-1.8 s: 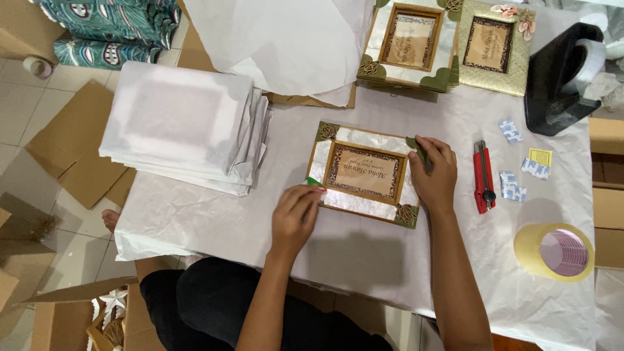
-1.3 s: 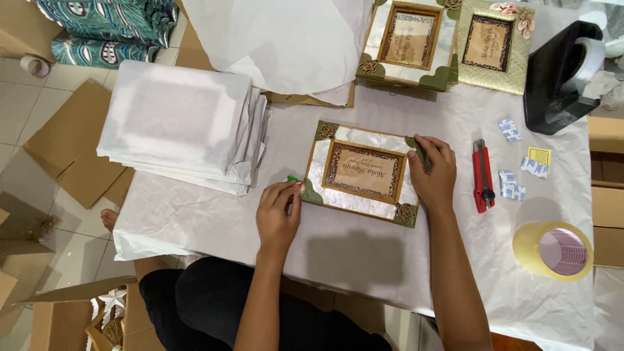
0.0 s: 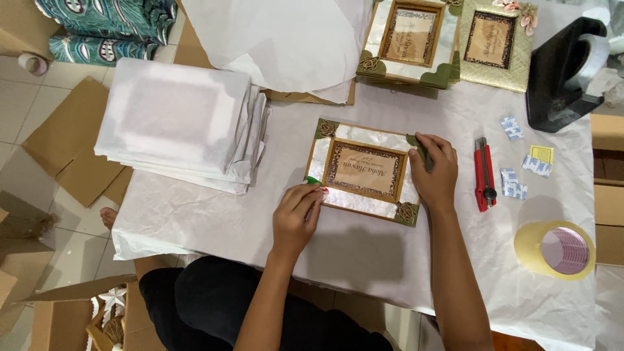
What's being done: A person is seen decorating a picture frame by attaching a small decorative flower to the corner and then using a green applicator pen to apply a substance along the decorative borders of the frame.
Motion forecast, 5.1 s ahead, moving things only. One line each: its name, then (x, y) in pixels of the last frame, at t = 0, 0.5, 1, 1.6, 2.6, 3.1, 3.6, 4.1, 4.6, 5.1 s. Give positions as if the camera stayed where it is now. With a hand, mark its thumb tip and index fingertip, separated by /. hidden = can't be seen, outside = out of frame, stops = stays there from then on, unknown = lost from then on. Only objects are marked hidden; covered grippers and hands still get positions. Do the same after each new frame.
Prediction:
small red and green applicator: (315, 183) (302, 182) (310, 181) (309, 182) (305, 182) (308, 164) (318, 155) (321, 176) (322, 163) (328, 167)
left hand: (321, 194)/(323, 192) (304, 190)/(304, 187) (313, 191)/(314, 187) (315, 192)/(316, 190) (311, 192)/(313, 188) (313, 174)/(315, 171) (318, 157)/(319, 153) (324, 182)/(326, 178) (324, 166)/(325, 161) (332, 179)/(335, 173)

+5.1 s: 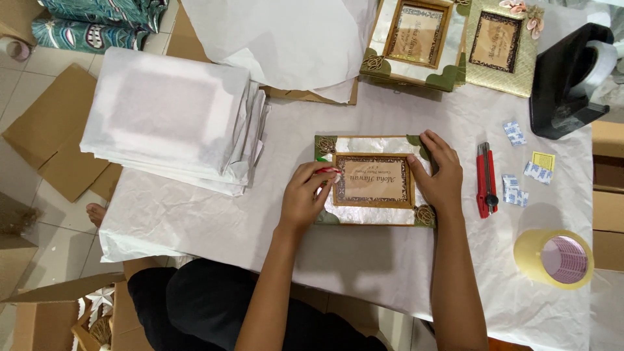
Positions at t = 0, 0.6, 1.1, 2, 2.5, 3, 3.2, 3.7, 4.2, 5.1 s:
left hand: (332, 180)/(335, 174) (317, 169)/(318, 165) (327, 175)/(329, 170) (326, 177)/(329, 172) (331, 184)/(338, 178) (324, 175)/(329, 170) (319, 169)/(323, 162) (327, 186)/(333, 181) (321, 170)/(326, 165) (320, 169)/(323, 163)

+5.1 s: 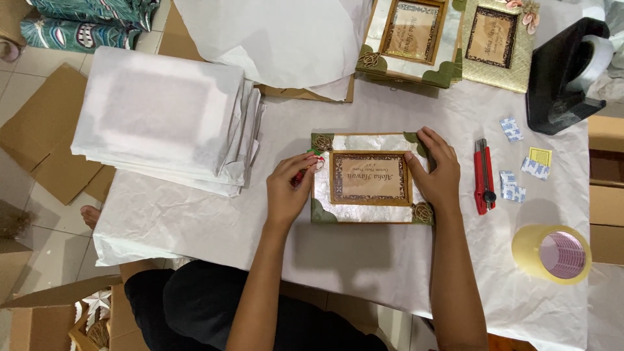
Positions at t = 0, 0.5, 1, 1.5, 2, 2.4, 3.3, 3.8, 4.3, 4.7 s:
small red and green applicator: (315, 158) (320, 166) (318, 172) (319, 174) (327, 182) (326, 168) (325, 168) (317, 158) (323, 165) (316, 158)
left hand: (314, 167)/(317, 161) (322, 182)/(326, 176) (315, 184)/(320, 178) (324, 189)/(327, 183) (331, 201)/(336, 197) (326, 182)/(329, 178) (327, 185)/(330, 180) (318, 170)/(322, 165) (324, 178)/(329, 174) (317, 170)/(322, 166)

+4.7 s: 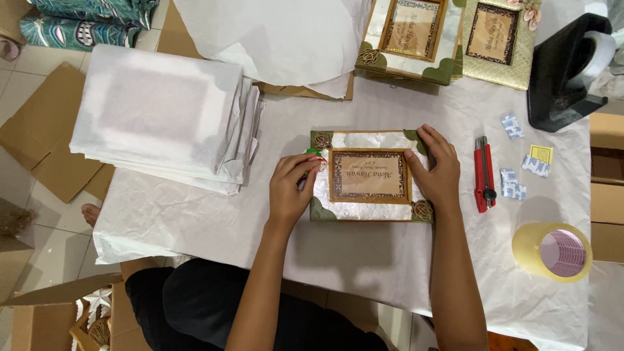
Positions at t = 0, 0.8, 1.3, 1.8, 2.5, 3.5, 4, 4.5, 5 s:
left hand: (317, 168)/(322, 163) (315, 166)/(317, 162) (325, 178)/(329, 174) (313, 166)/(316, 161) (320, 172)/(324, 167) (313, 169)/(320, 163) (316, 173)/(323, 167) (319, 176)/(322, 172) (310, 169)/(313, 163)

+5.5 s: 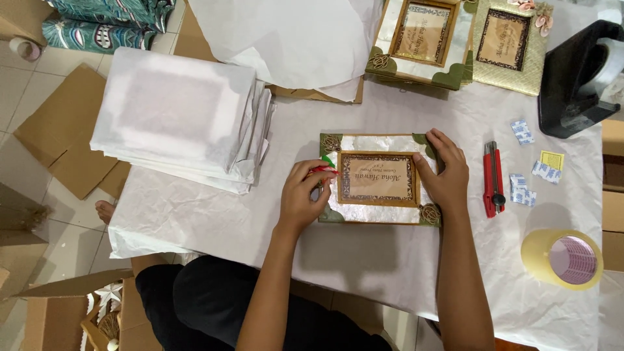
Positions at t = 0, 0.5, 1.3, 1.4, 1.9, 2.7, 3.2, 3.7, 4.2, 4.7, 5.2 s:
white picture frame with green corners: (378, 178) (378, 179) (379, 179) (378, 178) (378, 178) (382, 188) (380, 192) (387, 183) (393, 181) (390, 180) (397, 177)
small red and green applicator: (326, 167) (327, 170) (333, 168) (335, 173) (332, 163) (329, 181) (327, 197) (326, 203) (331, 194) (398, 171) (373, 179)
left hand: (327, 181)/(334, 177) (327, 181)/(334, 178) (329, 182)/(337, 177) (334, 187)/(341, 182) (332, 181)/(340, 172) (333, 194)/(334, 183) (329, 206)/(332, 198) (337, 207)/(327, 191) (332, 205)/(325, 181) (342, 198)/(330, 175) (368, 214)/(341, 171)
right hand: (415, 154)/(427, 132) (415, 155)/(426, 132) (416, 155)/(428, 133) (415, 155)/(428, 133) (416, 155)/(428, 132) (370, 214)/(368, 196) (347, 253)/(351, 216) (375, 241)/(369, 213) (341, 192)/(336, 187) (412, 172)/(401, 165) (369, 195)/(363, 184)

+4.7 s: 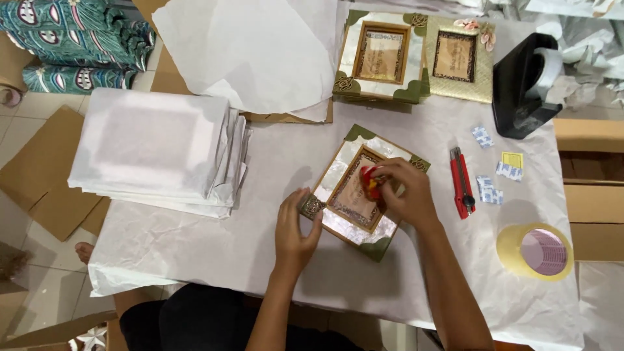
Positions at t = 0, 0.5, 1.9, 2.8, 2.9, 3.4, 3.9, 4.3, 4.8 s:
small red and green applicator: (371, 182) (349, 192) (352, 191) (344, 197) (344, 200) (364, 179) (373, 174) (339, 200) (360, 180)
left hand: (321, 213)/(307, 192) (348, 227)/(318, 188) stops
right hand: (384, 182)/(373, 176) (347, 208)/(340, 198) (357, 193)/(351, 191) (351, 199)/(344, 196) (345, 205)/(340, 200) (369, 182)/(363, 175) (380, 174)/(373, 168) (345, 206)/(338, 205) (367, 185)/(363, 181)

